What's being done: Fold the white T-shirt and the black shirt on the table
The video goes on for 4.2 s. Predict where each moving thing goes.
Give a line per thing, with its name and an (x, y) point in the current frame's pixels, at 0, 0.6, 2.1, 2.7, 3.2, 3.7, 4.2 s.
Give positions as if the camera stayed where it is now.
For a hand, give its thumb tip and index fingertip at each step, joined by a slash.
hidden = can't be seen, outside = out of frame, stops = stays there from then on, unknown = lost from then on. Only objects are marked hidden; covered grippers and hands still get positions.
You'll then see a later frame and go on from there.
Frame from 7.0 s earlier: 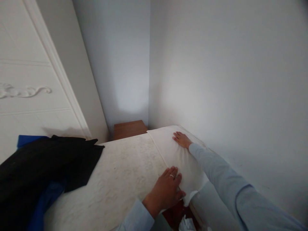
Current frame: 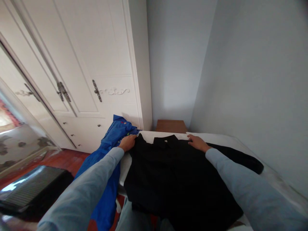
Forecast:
black shirt: (176, 176) (175, 177) (168, 171) (168, 170) (169, 173) (168, 176) (167, 173)
left hand: (133, 139)/(136, 138) (134, 139)/(135, 136) (176, 150)/(173, 143) (175, 151)/(174, 145) (175, 151)/(174, 145) (155, 142)/(157, 141) (111, 134)/(110, 134)

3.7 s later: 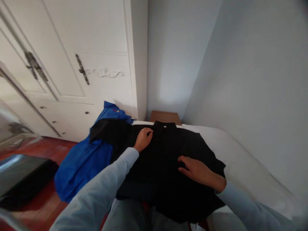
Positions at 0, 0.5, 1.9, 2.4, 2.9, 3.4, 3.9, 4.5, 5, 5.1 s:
left hand: (151, 132)/(153, 132) (101, 122)/(100, 122) (154, 155)/(156, 139) (153, 162)/(155, 150) (147, 158)/(150, 151) (145, 155)/(148, 151) (148, 160)/(151, 154) (146, 180)/(148, 166) (155, 162)/(156, 158) (154, 161)/(155, 160)
right hand: (180, 168)/(178, 162) (178, 164)/(178, 162) (166, 152)/(164, 151) (150, 146)/(148, 147) (146, 141)/(146, 142) (155, 151)/(152, 141) (170, 145)/(171, 137) (170, 141)/(170, 136) stops

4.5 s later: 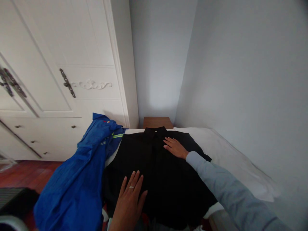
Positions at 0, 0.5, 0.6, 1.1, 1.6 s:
left hand: (142, 191)/(143, 176) (151, 170)/(151, 166) (149, 169)/(150, 168) (148, 172)/(151, 170) (149, 173)/(152, 170)

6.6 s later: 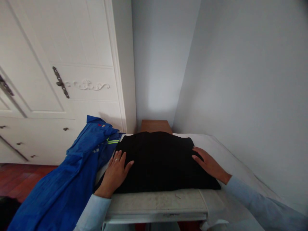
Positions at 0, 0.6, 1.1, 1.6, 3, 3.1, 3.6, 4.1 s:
left hand: (131, 162)/(125, 153) (141, 195)/(140, 173) (156, 172)/(150, 157) (156, 174)/(150, 158) unknown
right hand: (192, 156)/(190, 150) (192, 195)/(185, 175) (146, 141)/(148, 131) (135, 138)/(137, 132) (191, 143)/(193, 137) (191, 142)/(193, 138) (184, 143)/(185, 143) (178, 142)/(177, 142)

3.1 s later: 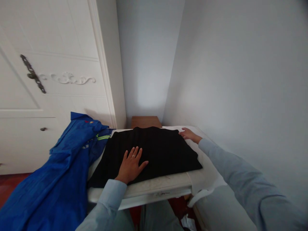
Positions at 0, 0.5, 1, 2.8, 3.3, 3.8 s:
black shirt: (147, 153) (149, 153) (151, 155) (219, 140) (205, 152) (201, 153)
left hand: (147, 161)/(142, 150) (136, 156)/(133, 149) (88, 197)/(89, 195) (168, 101)/(167, 102) (169, 121)/(166, 119) (201, 177)/(192, 173)
right hand: (178, 133)/(180, 129) (172, 134)/(173, 135) (167, 134)/(167, 134) unknown

